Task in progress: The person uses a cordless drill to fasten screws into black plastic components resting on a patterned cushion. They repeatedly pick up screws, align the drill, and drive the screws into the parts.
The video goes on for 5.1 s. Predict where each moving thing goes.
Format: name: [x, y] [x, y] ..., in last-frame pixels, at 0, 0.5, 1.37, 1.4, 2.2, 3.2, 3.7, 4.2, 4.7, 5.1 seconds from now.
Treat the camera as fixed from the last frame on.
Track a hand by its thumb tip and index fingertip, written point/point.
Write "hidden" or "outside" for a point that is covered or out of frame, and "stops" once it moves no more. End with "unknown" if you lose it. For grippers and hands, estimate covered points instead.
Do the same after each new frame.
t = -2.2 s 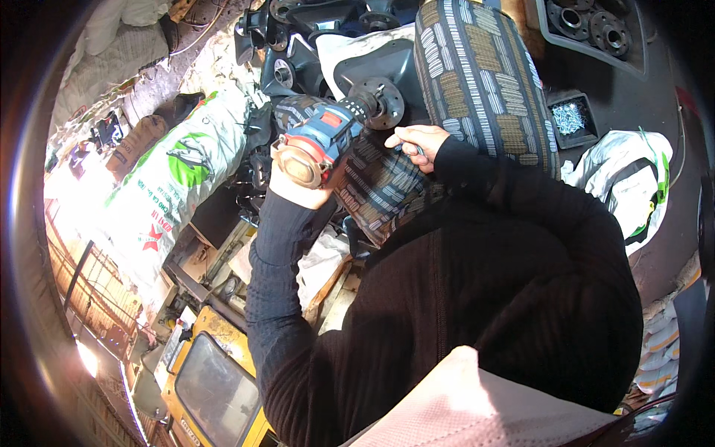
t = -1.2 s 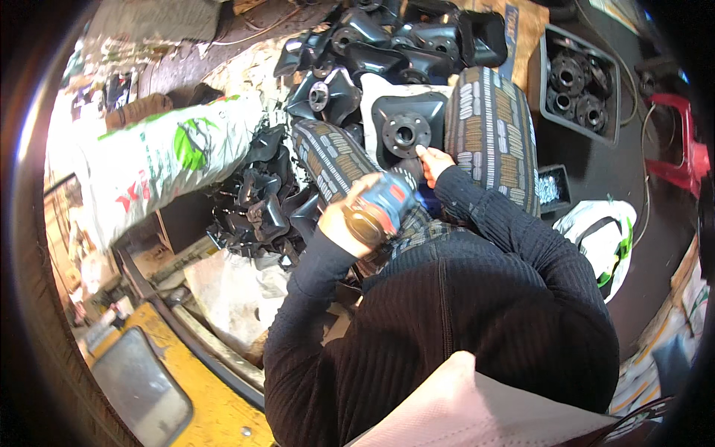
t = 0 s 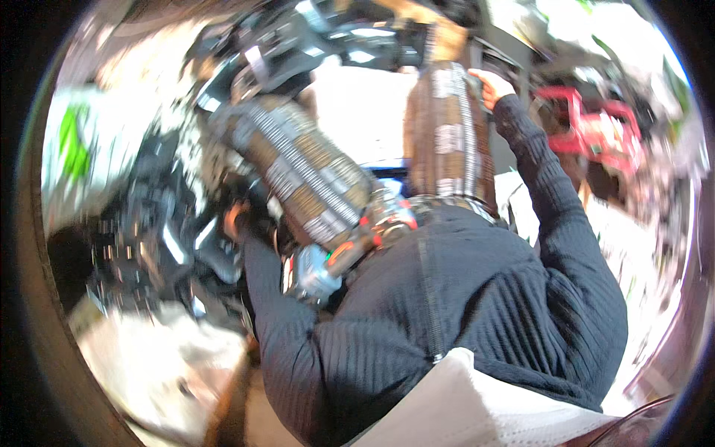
blue and red cordless drill: [355, 244] [355, 244] [355, 244] [355, 244] [370, 221] [367, 214] [365, 214] [323, 218] [355, 207] [351, 208]
black plastic horn: [232, 196] [156, 181] [377, 119] [381, 120] [360, 114] [358, 111] [357, 110] [379, 108] stops
round metal flange: hidden [494, 98] [419, 83] [399, 94] [364, 107] [363, 109] [361, 108] [384, 108] stops
handful of small screws: hidden hidden hidden hidden hidden hidden hidden [423, 136] [430, 155] [424, 154]
left hand: [247, 200]/[234, 198] [162, 208]/[144, 207] [362, 127]/[351, 109] [360, 137]/[350, 117] [370, 240]/[366, 195] [373, 231]/[368, 188] [373, 235]/[365, 187] [375, 243]/[355, 201] [400, 229]/[399, 197] [396, 229]/[394, 204]
right hand: [478, 74]/[469, 73] [494, 97]/[496, 99] [443, 90]/[437, 76] [426, 95]/[425, 82] [373, 106]/[392, 100] [371, 111]/[387, 98] [370, 110]/[384, 97] [420, 114]/[402, 111] [423, 131]/[402, 130] [421, 137]/[401, 145]

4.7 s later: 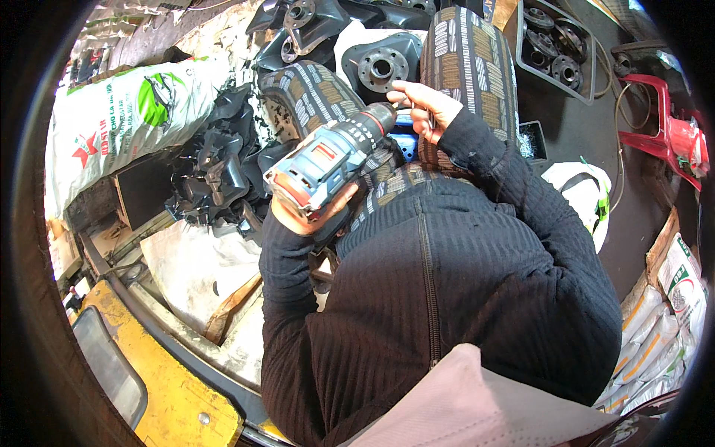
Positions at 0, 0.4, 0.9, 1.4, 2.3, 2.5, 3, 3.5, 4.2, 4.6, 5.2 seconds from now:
blue and red cordless drill: [326, 160] [326, 159] [323, 158] [333, 167] [283, 100] [284, 104] [296, 79] [307, 60] [314, 56] [313, 64] [318, 50]
round metal flange: [382, 68] [382, 68] [382, 68] [382, 68] [378, 76] [376, 75] [373, 75] [368, 70] [375, 79] [375, 87] [375, 76]
handful of small screws: [428, 116] [422, 115] [415, 114] [416, 108] hidden hidden hidden hidden hidden hidden hidden
left hand: [348, 184]/[341, 154] [346, 183]/[340, 160] [342, 190]/[327, 150] [347, 188]/[336, 132] [300, 123]/[298, 113] [298, 124]/[293, 112] [319, 105]/[307, 75] [321, 82]/[314, 59] [323, 85]/[319, 58] [326, 90]/[318, 66] [330, 76]/[327, 69]
right hand: [414, 90]/[398, 89] [415, 96]/[399, 105] [408, 93]/[393, 110] [400, 88]/[384, 108] [388, 87]/[386, 101] [388, 85]/[390, 98] [388, 87]/[392, 98] [380, 78]/[385, 93] [388, 87]/[392, 103] [388, 96]/[383, 104] [388, 82]/[385, 91]

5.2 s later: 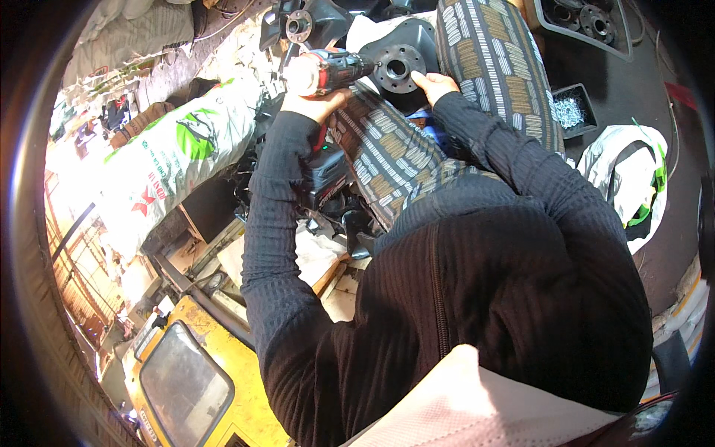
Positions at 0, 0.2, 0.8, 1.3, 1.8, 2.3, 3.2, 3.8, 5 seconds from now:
blue and red cordless drill: [324, 72] [329, 79] [320, 99] [357, 164] [366, 172] [363, 170] [339, 144] [363, 101] [362, 162]
left hand: [345, 95]/[341, 86] [350, 102]/[338, 87] [345, 120]/[331, 96] [376, 190]/[371, 169] [384, 198]/[376, 175] [381, 203]/[368, 174] [363, 172]/[351, 145] [364, 133]/[361, 103] [379, 188]/[377, 160]
right hand: [411, 74]/[412, 82] [412, 83]/[413, 92] [414, 81]/[421, 92] [451, 104]/[433, 98] [442, 101]/[427, 94] [446, 112]/[425, 100] [426, 99]/[422, 103] [415, 94]/[418, 105] [441, 85]/[412, 101]

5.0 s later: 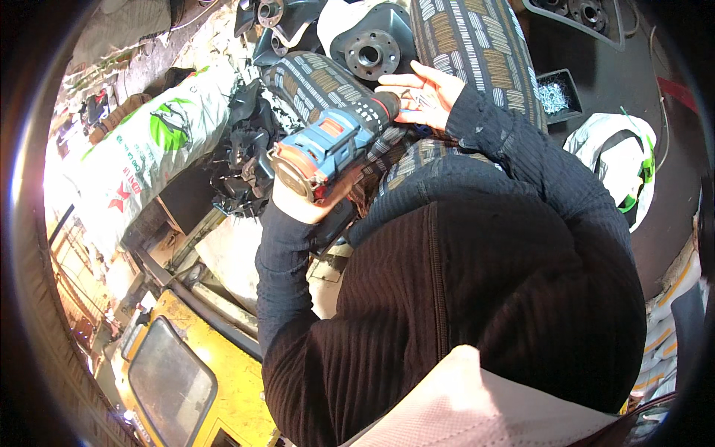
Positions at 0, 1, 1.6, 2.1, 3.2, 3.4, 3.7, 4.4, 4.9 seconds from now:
blue and red cordless drill: [327, 145] [320, 156] [314, 121] [324, 128] [356, 161] [358, 164] [347, 163] [315, 89] [308, 85]
left hand: [346, 172]/[342, 143] [336, 179]/[331, 153] [324, 139]/[322, 117] [328, 138]/[332, 109] [368, 181]/[369, 159] [367, 183]/[366, 159] [363, 178]/[361, 154] [334, 102]/[328, 78] [315, 98]/[321, 77]
right hand: [414, 65]/[383, 82] [398, 84]/[386, 85] [400, 101]/[387, 97] [409, 107]/[382, 106] [408, 75]/[402, 73] [407, 73]/[398, 69] [404, 75]/[395, 72] [388, 74]/[390, 88] [385, 74]/[383, 87]

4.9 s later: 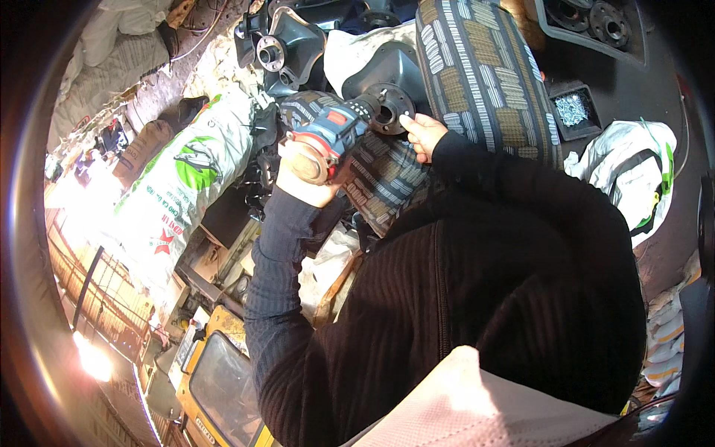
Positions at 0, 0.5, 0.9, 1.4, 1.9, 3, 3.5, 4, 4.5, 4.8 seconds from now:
blue and red cordless drill: [327, 136] [349, 134] [390, 171] [404, 198] [404, 198] [404, 198] [413, 188] [405, 189] [374, 194] [346, 203]
black plastic horn: [387, 83] [386, 82] [388, 75] [282, 60] [271, 68] [291, 48] stops
round metal flange: [387, 110] [390, 106] [390, 89] [257, 62] [248, 81] [269, 52] stops
black plastic horn: hidden hidden hidden [311, 218] [326, 174] [381, 83] [375, 91] [375, 86] [372, 86] [369, 87]
round metal flange: hidden hidden hidden hidden hidden outside [400, 19] [379, 68] [374, 70] [371, 74]
left hand: [337, 161]/[339, 139] [354, 156]/[351, 135] [391, 204]/[368, 169] [341, 212]/[322, 205] [345, 173]/[336, 177] [401, 143]/[400, 121] [401, 221]/[384, 189] [398, 222]/[375, 196] [381, 225]/[362, 211] [363, 238]/[334, 215]
right hand: [401, 116]/[401, 127] [404, 117]/[406, 132] [405, 94]/[415, 105] [264, 62]/[282, 49] [267, 67]/[272, 65] outside [449, 45]/[427, 12] [411, 79]/[387, 68] [392, 92]/[390, 72] [389, 94]/[378, 73]

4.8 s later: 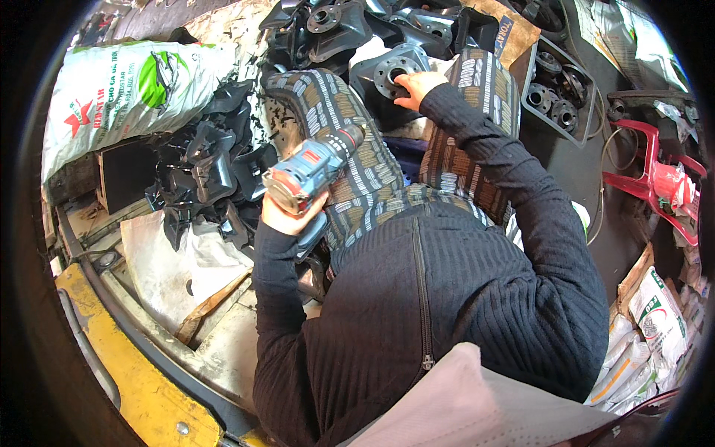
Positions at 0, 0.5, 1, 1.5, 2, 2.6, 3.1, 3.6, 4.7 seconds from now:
blue and red cordless drill: [309, 168] [335, 150] [330, 151] [329, 153] [334, 168] [313, 91] [303, 82] [309, 74] [312, 68]
round metal flange: [395, 76] [400, 76] [400, 76] [400, 76] [400, 76] [391, 82] [382, 81] stops
left hand: [326, 200]/[305, 162] [342, 175]/[347, 144] [354, 184]/[343, 150] [354, 185]/[339, 150] [350, 173]/[354, 139] [336, 111]/[315, 86] [327, 103]/[313, 79] [335, 96]/[323, 83] [339, 90]/[332, 74]
right hand: [398, 97]/[399, 79] [433, 90]/[412, 77] [425, 97]/[405, 101] [426, 103]/[398, 99] [418, 106]/[391, 102] [401, 89]/[406, 109] [392, 96]/[387, 101] [388, 94]/[384, 108] [390, 93]/[385, 109]

